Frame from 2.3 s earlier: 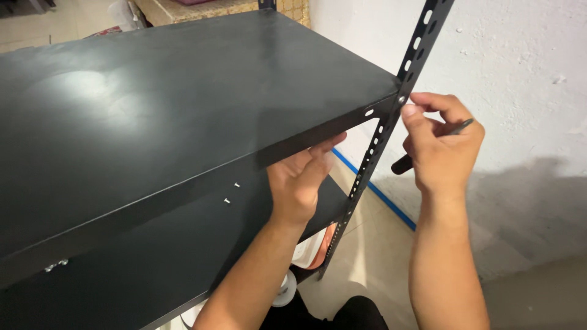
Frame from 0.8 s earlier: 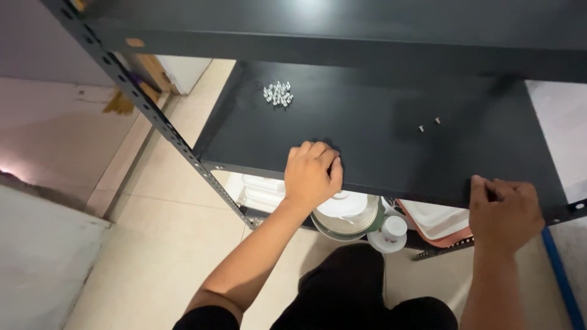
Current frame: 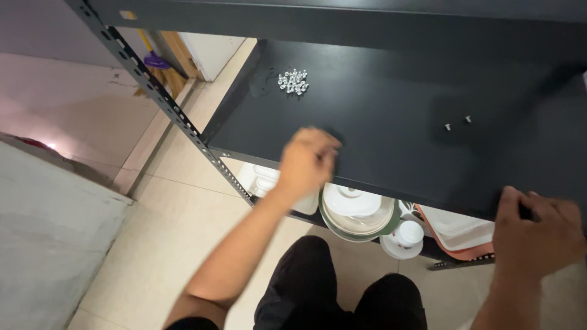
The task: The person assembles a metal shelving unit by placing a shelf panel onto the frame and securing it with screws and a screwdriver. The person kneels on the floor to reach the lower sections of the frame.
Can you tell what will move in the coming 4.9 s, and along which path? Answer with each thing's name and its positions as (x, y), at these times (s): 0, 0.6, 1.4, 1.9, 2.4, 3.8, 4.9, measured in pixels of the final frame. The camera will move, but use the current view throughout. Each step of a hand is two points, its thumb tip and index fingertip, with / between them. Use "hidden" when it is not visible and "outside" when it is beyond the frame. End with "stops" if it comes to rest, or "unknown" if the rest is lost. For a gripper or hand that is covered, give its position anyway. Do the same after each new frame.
black-handled screwdriver: (526, 211) (539, 253) (456, 132) (455, 152) (429, 233) (266, 296) (238, 181)
black metal corner bracket: hidden hidden hidden hidden (319, 142) (150, 298) (265, 138)
left hand: (325, 147)/(332, 143) (306, 76)/(306, 71) (289, 95)/(291, 85) (299, 133)/(302, 124) (345, 167)/(338, 164) (145, 300)/(137, 292) (269, 126)/(267, 133)
right hand: (518, 210)/(522, 206) (507, 200)/(520, 205) (448, 133)/(462, 130) (434, 155)/(446, 155) (407, 214)/(413, 211) (283, 268)/(290, 250) (260, 163)/(263, 158)

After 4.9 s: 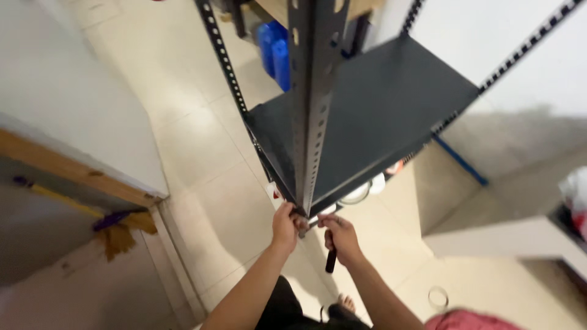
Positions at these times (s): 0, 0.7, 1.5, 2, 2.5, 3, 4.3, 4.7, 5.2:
black-handled screwdriver: (333, 249) (317, 247) (267, 220) (263, 222) (261, 221) (261, 223) (269, 197) (267, 199) (269, 202)
black metal corner bracket: (299, 215) (293, 201) (296, 161) (291, 169) (287, 184) (283, 178) (299, 173) (299, 175) hidden
left hand: (290, 207)/(296, 211) (289, 190)/(290, 197) (303, 156)/(306, 153) (285, 173)/(294, 166) (284, 183)/(283, 184) (281, 181)/(276, 179) (295, 179)/(295, 176) (292, 176)/(296, 174) (276, 185)/(278, 185)
right hand: (327, 224)/(321, 221) (313, 221)/(314, 217) (283, 202)/(285, 202) (279, 204)/(282, 206) (278, 203)/(281, 204) (283, 214)/(282, 208) (302, 199)/(298, 196) stops

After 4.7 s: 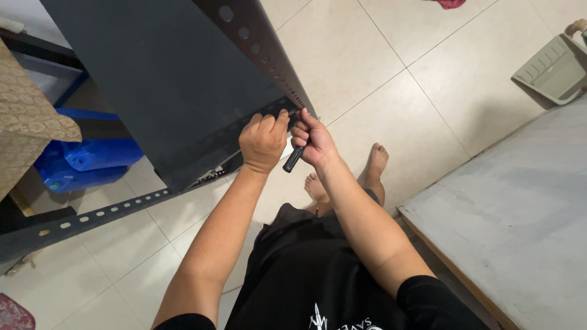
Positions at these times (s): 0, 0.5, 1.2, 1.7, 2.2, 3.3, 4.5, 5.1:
black-handled screwdriver: (297, 153) (304, 151) (312, 161) (320, 153) (334, 161) (337, 156) (358, 151) (360, 128)
small silver screw: hidden hidden hidden hidden hidden hidden (340, 136) (329, 115)
black metal corner bracket: (290, 108) hidden hidden (319, 90) stops
left hand: (285, 117)/(285, 111) (283, 140)/(282, 136) (285, 129)/(299, 135) (300, 127)/(303, 118) (313, 144)/(312, 131) (314, 150)/(320, 131) (313, 132)/(313, 121) (317, 134)/(322, 124)
right hand: (306, 108)/(301, 114) (311, 105)/(307, 113) (294, 129)/(287, 136) (310, 133)/(299, 133) (319, 160)/(316, 150) (323, 156)/(323, 149) (345, 136)/(345, 130) (333, 114)/(336, 116)

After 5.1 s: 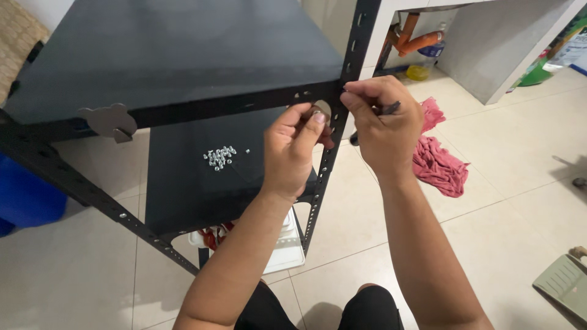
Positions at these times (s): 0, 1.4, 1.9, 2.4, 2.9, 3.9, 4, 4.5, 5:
black-handled screwdriver: (376, 119) (380, 118) (378, 113) (381, 114) (378, 115) (346, 111) (348, 112) (351, 114) (355, 116)
black metal corner bracket: (331, 95) (340, 91) (338, 89) (342, 89) (339, 89) (309, 85) (310, 85) (311, 87) (314, 88)
left hand: (321, 115)/(329, 111) (335, 85)/(340, 80) (337, 74)/(343, 76) (339, 71)/(343, 79) (335, 69)/(342, 79) (298, 66)/(310, 77) (300, 66)/(310, 76) (311, 76)/(317, 80) (311, 78)/(316, 81)
right hand: (347, 93)/(352, 89) (352, 80)/(364, 75) (351, 80)/(363, 75) (353, 80)/(366, 75) (352, 80)/(365, 76) (317, 77)/(332, 72) (319, 76)/(334, 71) (323, 78)/(337, 75) (327, 78)/(344, 75)

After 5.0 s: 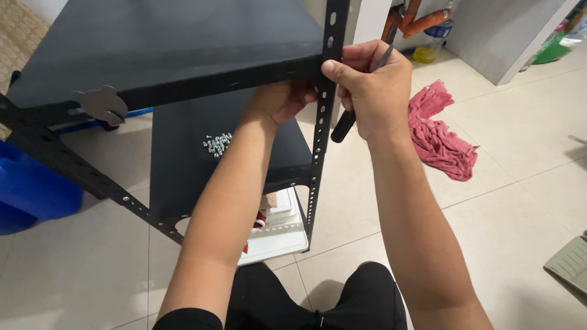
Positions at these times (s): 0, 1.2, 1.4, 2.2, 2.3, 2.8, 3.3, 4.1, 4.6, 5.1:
black-handled screwdriver: (360, 99) (360, 103) (358, 107) (319, 303) (308, 311) (328, 285) (362, 108) (376, 100) (387, 97) (383, 102)
small silver screw: hidden hidden hidden (329, 55) (329, 55) (329, 55) (329, 55) (327, 66) (335, 73) (336, 74)
left hand: (312, 60)/(317, 63) (318, 50)/(319, 68) (318, 51)/(312, 73) (318, 57)/(315, 72) (309, 72)/(310, 71) (295, 51)/(302, 65) (310, 59)/(321, 63) (330, 63)/(337, 79) (339, 73)/(348, 77) (346, 74)/(351, 82)
right hand: (329, 60)/(346, 55) (337, 57)/(358, 54) (339, 61)/(354, 63) (320, 292)/(310, 283) (310, 307)/(299, 303) (324, 270)/(313, 262) (365, 123)/(358, 91) (375, 117)/(359, 95) (394, 108)/(394, 78) (392, 115)/(399, 104)

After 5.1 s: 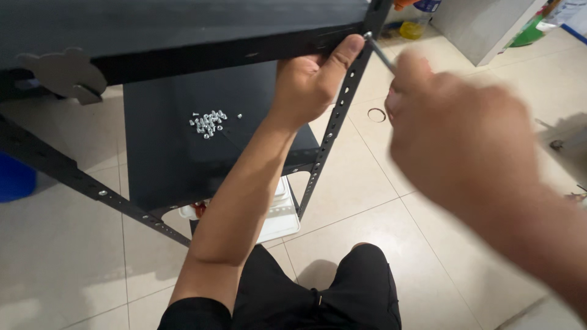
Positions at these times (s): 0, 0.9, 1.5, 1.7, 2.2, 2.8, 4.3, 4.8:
black-handled screwdriver: (400, 75) (405, 163) (328, 209) (317, 205) (307, 215) (336, 216) (333, 233) (344, 239)
small silver screw: (368, 36) (349, 22) stops
left hand: (358, 43)/(361, 52) (338, 48)/(344, 48) (48, 137)/(7, 105) (49, 139)/(68, 116) outside outside (68, 131)/(36, 132) (256, 170)/(253, 150)
right hand: (410, 90)/(418, 77) (424, 149)/(403, 158) (329, 215)/(321, 196) (311, 211)/(305, 201) (301, 218)/(296, 214) (327, 218)/(324, 216) (326, 235)/(323, 235) (334, 242)/(333, 241)

